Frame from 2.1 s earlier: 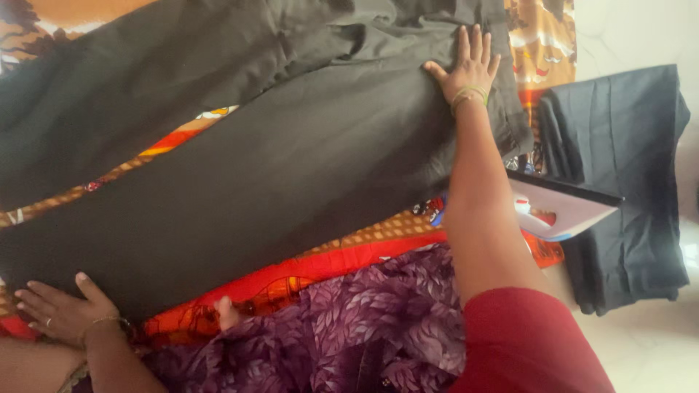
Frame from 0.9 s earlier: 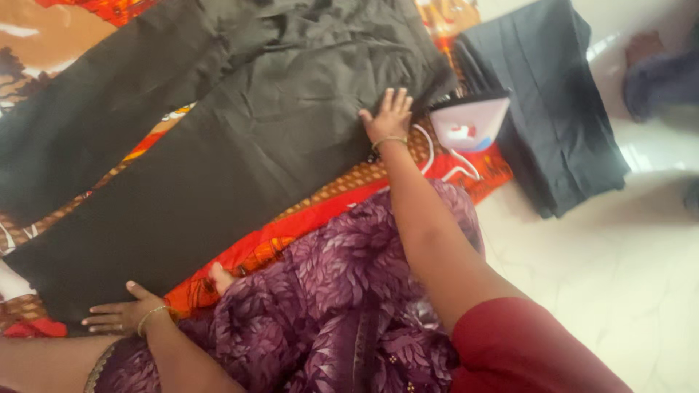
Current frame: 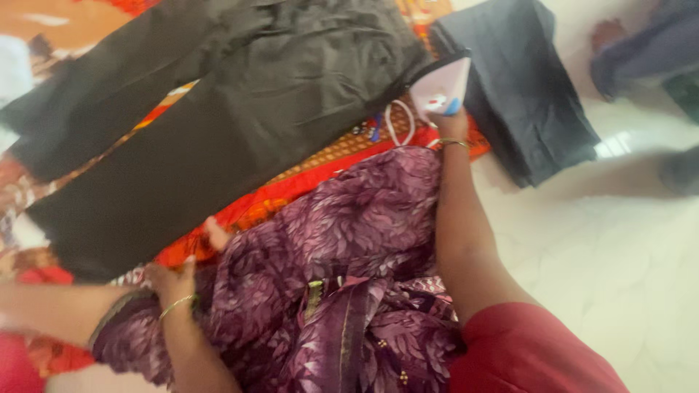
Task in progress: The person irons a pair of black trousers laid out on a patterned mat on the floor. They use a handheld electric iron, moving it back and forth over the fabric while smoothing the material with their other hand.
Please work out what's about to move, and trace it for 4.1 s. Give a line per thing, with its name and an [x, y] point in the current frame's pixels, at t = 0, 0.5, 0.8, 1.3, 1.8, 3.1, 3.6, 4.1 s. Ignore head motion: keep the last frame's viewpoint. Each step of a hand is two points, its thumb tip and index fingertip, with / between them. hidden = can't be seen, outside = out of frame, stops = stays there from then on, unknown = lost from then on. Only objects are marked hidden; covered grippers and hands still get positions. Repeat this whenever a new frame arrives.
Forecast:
white and blue electric iron: [440, 88] [431, 79] [345, 84] [146, 222] [110, 234] [65, 242] [20, 240] [6, 239]
left hand: [193, 252]/[143, 257] [189, 245]/[149, 251] [169, 244]/[133, 257] [119, 273]/[78, 281] [57, 297]/[61, 295] [70, 277]/[48, 272] [62, 274]/[42, 270] [99, 263]/[64, 251]
right hand: [423, 109]/[438, 96] [432, 93]/[452, 80] [374, 101]/[384, 84] [187, 196]/[190, 173] [163, 210]/[157, 182] [121, 212]/[90, 192] [65, 211]/[28, 191] [36, 212]/[3, 192]

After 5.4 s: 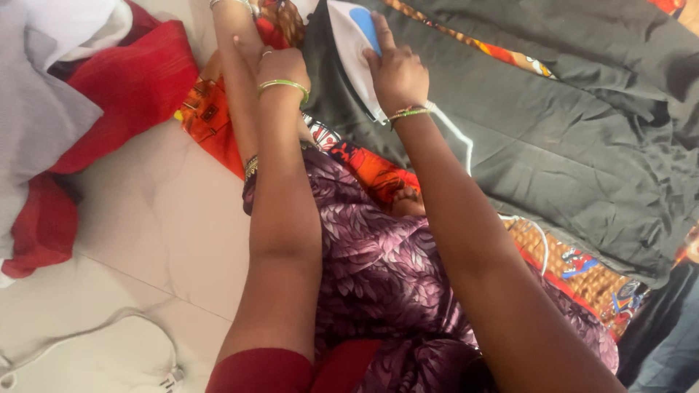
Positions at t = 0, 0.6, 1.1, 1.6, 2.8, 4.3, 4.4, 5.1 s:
white and blue electric iron: [357, 55] [355, 55] [354, 115] [326, 87] [325, 115] [327, 126] [333, 131] [416, 86]
left hand: [296, 79]/[293, 70] [276, 63]/[272, 50] [283, 83]/[281, 70] [274, 73]/[275, 59] [264, 61]/[269, 45] [263, 68]/[265, 51] [266, 73]/[267, 54] [317, 82]/[309, 42]
right hand: [365, 54]/[379, 12] [362, 55]/[375, 13] [359, 121]/[365, 83] [331, 89]/[336, 46] [332, 116]/[329, 78] [330, 130]/[329, 92] [338, 134]/[338, 97] [415, 86]/[442, 47]

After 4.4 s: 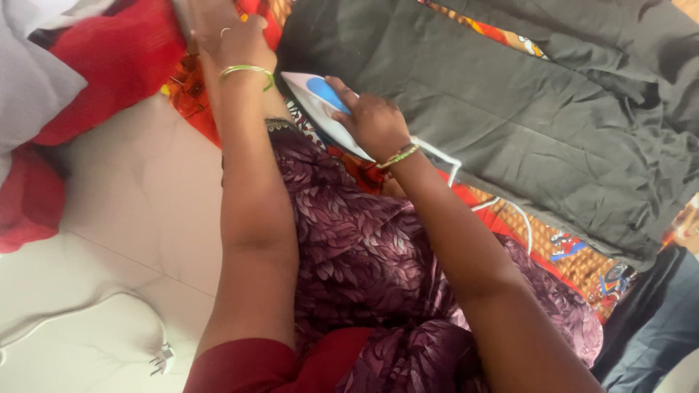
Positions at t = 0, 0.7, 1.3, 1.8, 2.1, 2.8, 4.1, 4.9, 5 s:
white and blue electric iron: [327, 110] [410, 68] [408, 48] [452, 81] [467, 84] [506, 113] [536, 127] [555, 137] [557, 147]
left hand: [257, 51]/[258, 31] [310, 61]/[302, 19] [358, 56]/[339, 16] [358, 48]/[322, 10] [359, 50]/[322, 14] [364, 54]/[327, 17] [365, 55]/[329, 20] stops
right hand: [332, 114]/[332, 75] [409, 67]/[437, 28] [408, 41]/[435, 5] [454, 80]/[485, 49] [470, 81]/[502, 54] [510, 112]/[546, 92] [542, 126]/[578, 109] [564, 137]/[602, 123] [563, 147]/[601, 134]

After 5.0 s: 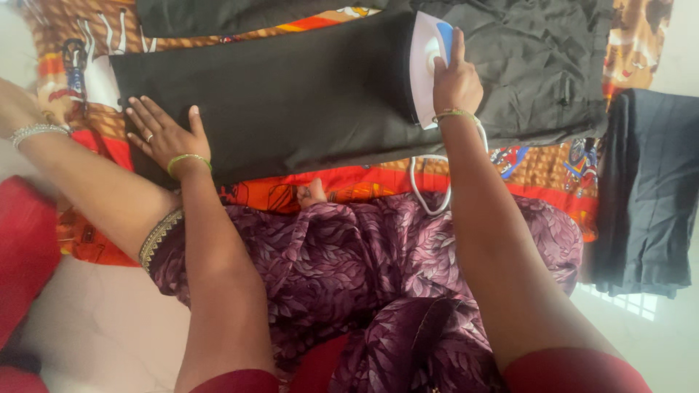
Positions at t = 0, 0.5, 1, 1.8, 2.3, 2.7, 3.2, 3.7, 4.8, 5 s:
white and blue electric iron: [431, 66] [457, 65] [455, 69] [445, 61] [476, 74] [477, 61] [473, 90] [468, 126] [463, 132] [463, 133]
left hand: [194, 106]/[138, 98] [194, 107]/[137, 100] [195, 108]/[139, 100] [197, 110]/[142, 102] [201, 112]/[147, 105] [201, 111]/[147, 102] [203, 110]/[148, 100] [208, 116]/[156, 101] [438, 217]/[434, 216] [464, 211]/[461, 209]
right hand: [437, 62]/[461, 29] [465, 59]/[492, 29] [462, 64]/[489, 33] [452, 54]/[479, 21] [486, 63]/[515, 39] [484, 51]/[514, 25] [480, 86]/[508, 58] [476, 125]/[502, 98] [466, 139]/[489, 98] [466, 138]/[489, 99]

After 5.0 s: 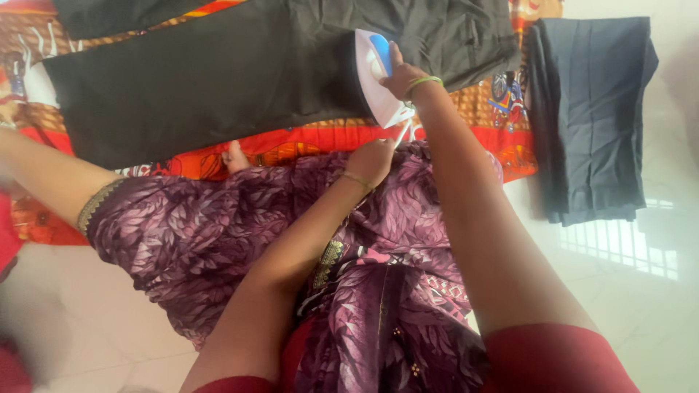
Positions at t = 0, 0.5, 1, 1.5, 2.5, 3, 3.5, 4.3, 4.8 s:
white and blue electric iron: [379, 76] [373, 78] [370, 80] [369, 76] [319, 113] [276, 128] [297, 143] [197, 120] [151, 143]
left hand: [386, 151]/[386, 150] [465, 137]/[468, 141] [410, 149]/[407, 150] [305, 160]/[289, 132] [206, 144]/[183, 136] [146, 161]/[124, 152] [99, 163]/[75, 158] outside outside
right hand: [382, 81]/[397, 38] [378, 84]/[391, 42] [373, 88]/[388, 46] [380, 82]/[389, 38] [332, 102]/[322, 93] [290, 114]/[279, 107] [313, 129]/[302, 120] [200, 112]/[202, 99] [169, 127]/[155, 121]

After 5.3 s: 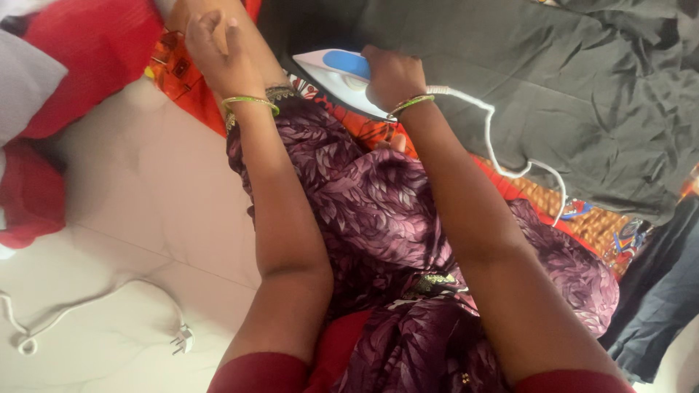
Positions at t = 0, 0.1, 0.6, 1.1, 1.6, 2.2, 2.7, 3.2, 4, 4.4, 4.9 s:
white and blue electric iron: [346, 80] [336, 77] [319, 71] [351, 95] [477, 93] [542, 73] [594, 108] [595, 141] [593, 168] [608, 183] [622, 184]
left hand: [232, 24]/[219, 19] [232, 24]/[219, 19] [235, 23]/[221, 19] [291, 29]/[267, 9] [356, 49]/[323, 17] [334, 36]/[287, 19] [337, 33]/[290, 18] [337, 37]/[291, 23] [339, 40]/[292, 27] [341, 40]/[293, 27] [336, 44]/[289, 31]
right hand: [374, 76]/[366, 60] [365, 72]/[356, 56] [346, 67]/[342, 52] [377, 95]/[374, 83] [485, 99]/[505, 85] [553, 59]/[591, 57] [608, 100]/[634, 107] [607, 138]/[630, 149] [607, 163]/[622, 178] [617, 181]/[631, 199] [641, 176]/[652, 192]

